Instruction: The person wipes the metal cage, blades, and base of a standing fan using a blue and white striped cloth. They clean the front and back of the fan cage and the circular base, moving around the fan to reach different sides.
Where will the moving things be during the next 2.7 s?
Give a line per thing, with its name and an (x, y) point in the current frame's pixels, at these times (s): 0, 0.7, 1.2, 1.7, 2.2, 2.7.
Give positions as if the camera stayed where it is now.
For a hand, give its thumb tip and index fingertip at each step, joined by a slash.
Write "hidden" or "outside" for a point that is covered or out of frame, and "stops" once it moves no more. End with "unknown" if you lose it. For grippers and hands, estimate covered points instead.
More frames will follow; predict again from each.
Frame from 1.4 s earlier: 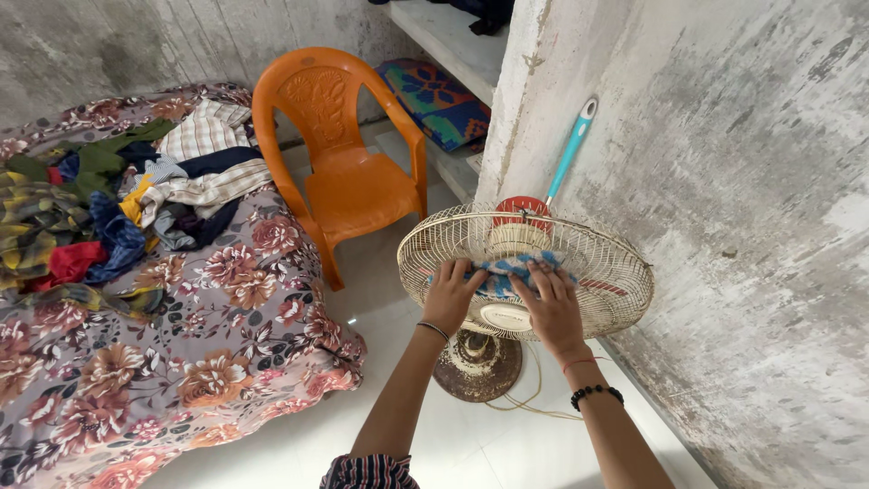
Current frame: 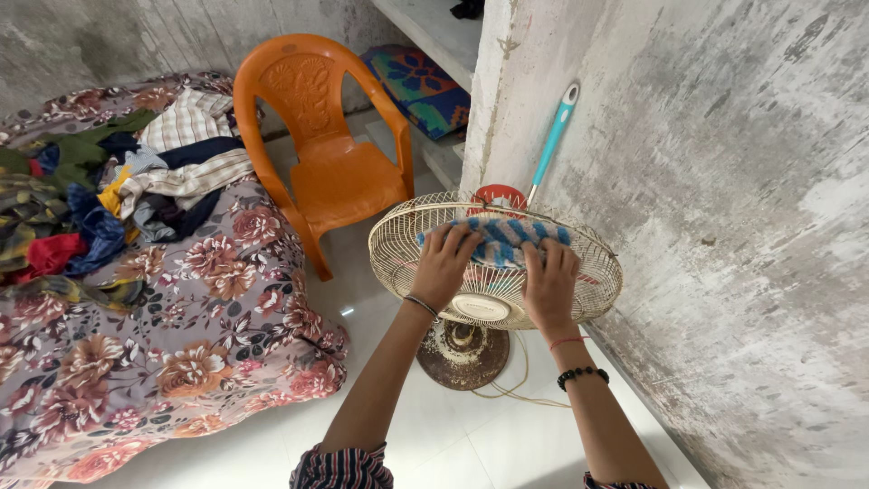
blue and white striped cloth: (500, 239) (503, 228) (494, 263) (486, 258) (470, 222) (427, 274)
left hand: (465, 258)/(479, 238) (463, 243)/(482, 223) (452, 273)/(470, 258) (450, 267)/(467, 253) (427, 238)/(441, 220) (401, 289)/(409, 270)
right hand: (531, 267)/(524, 250) (532, 262)/(535, 236) (523, 291)/(515, 271) (517, 277)/(508, 260) (499, 248)/(487, 228) (463, 287)/(447, 269)

